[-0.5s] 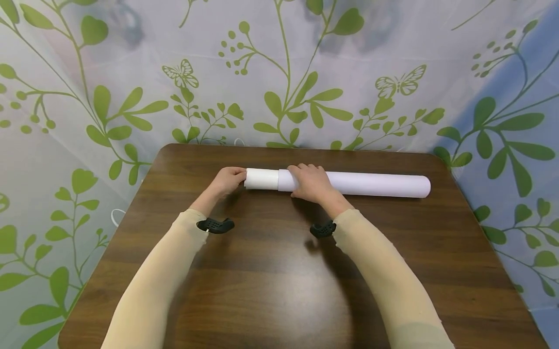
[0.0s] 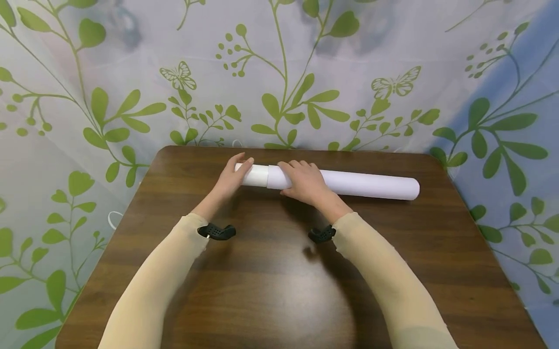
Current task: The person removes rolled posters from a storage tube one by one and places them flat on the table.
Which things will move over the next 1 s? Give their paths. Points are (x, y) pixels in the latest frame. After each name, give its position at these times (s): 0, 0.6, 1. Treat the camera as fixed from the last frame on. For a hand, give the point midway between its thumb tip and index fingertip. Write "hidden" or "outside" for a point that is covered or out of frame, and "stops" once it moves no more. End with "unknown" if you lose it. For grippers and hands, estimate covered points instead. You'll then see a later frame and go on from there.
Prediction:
pale lavender storage tube: (343, 183) (332, 168) (403, 176)
white rolled poster: (257, 175) (255, 145) (188, 143)
left hand: (250, 155) (261, 152) (106, 127)
right hand: (284, 177) (277, 152) (343, 167)

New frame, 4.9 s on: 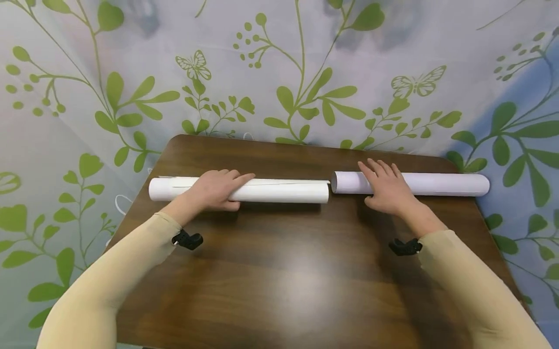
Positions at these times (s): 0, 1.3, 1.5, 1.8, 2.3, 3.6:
pale lavender storage tube: (411, 184) (402, 194) (404, 194) (405, 196) (403, 194) (395, 194)
white rolled poster: (241, 190) (233, 179) (233, 178) (230, 176) (230, 177) (238, 186)
left hand: (251, 191) (244, 182) (245, 181) (242, 179) (239, 179) (240, 187)
right hand: (363, 182) (353, 187) (354, 187) (354, 189) (351, 186) (346, 188)

